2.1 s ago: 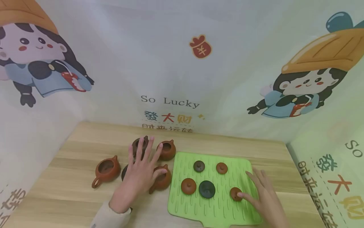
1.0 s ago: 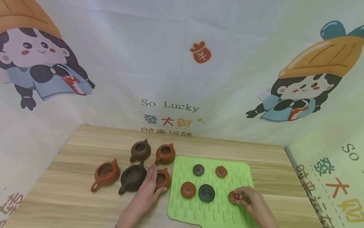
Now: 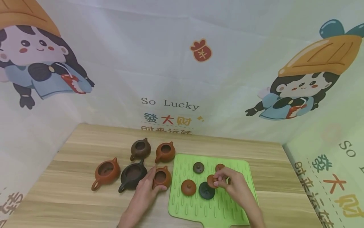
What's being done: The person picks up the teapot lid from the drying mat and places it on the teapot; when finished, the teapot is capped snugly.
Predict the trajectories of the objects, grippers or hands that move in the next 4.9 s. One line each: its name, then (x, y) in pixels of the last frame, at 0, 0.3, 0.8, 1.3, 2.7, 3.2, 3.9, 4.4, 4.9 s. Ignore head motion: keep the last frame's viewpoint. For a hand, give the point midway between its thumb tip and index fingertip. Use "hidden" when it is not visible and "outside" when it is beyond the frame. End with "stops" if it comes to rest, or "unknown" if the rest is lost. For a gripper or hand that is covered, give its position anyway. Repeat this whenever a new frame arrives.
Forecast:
small red clay teapot lid: (213, 181) (202, 179) (188, 177) (167, 176) (162, 178) stops
left hand: (160, 171) (160, 171) (160, 171) (159, 172) (159, 171) (164, 149) (161, 146) stops
right hand: (207, 177) (197, 174) (184, 172) (165, 172) unknown

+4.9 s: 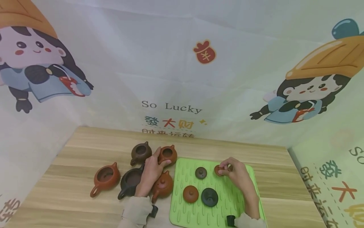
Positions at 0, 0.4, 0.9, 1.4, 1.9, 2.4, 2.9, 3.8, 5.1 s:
small red clay teapot lid: (220, 170) (210, 165) (193, 160) (175, 154) (167, 152) stops
small dark brown teapot lid: (201, 172) (201, 172) (201, 172) (201, 172) (201, 172) (201, 173) (200, 173) (199, 172) (175, 162)
left hand: (162, 150) (162, 150) (162, 150) (162, 150) (162, 151) (162, 150) (143, 141) (137, 149) (136, 149)
right hand: (212, 166) (203, 161) (187, 156) (170, 150) (164, 149) (170, 149) (195, 169) (193, 169) (170, 158)

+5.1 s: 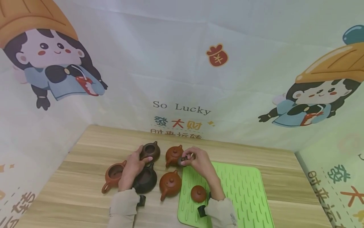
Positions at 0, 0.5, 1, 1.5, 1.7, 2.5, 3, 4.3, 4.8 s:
small dark brown teapot lid: (183, 161) (174, 157) (165, 152) (153, 148) stops
black teapot lid: (219, 196) (219, 196) (219, 196) (219, 196) (219, 196) (219, 196) (219, 196) (217, 191) (201, 182)
left hand: (145, 148) (146, 148) (146, 148) (146, 148) (146, 148) (145, 147) (148, 156) (141, 171) (142, 171)
right hand: (178, 157) (169, 154) (161, 149) (152, 143) (149, 144) (165, 145) (209, 178) (210, 186) (196, 177)

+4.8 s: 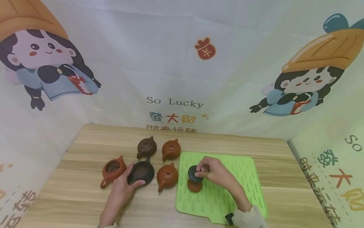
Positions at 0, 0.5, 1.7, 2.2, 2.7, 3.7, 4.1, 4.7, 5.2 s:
black teapot lid: (196, 174) (181, 172) (140, 171) stops
larger red clay teapot lid: (195, 185) (195, 185) (195, 185) (195, 185) (195, 185) (195, 185) (194, 185) (194, 182) (182, 172)
left hand: (139, 167) (139, 167) (139, 167) (139, 167) (138, 168) (119, 154) (112, 160) (115, 163) (115, 163)
right hand: (191, 169) (178, 167) (139, 165) (139, 165) (156, 163) (188, 179) (189, 180) (189, 176) (178, 166)

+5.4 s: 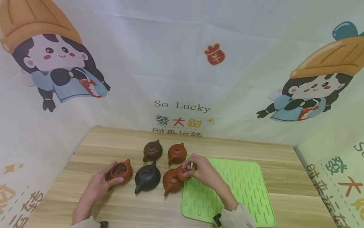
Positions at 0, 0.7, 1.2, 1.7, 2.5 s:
larger red clay teapot lid: (183, 173) (161, 170) (150, 168) (138, 168) (119, 170)
right hand: (179, 168) (159, 165) (148, 163) (135, 163) (120, 163)

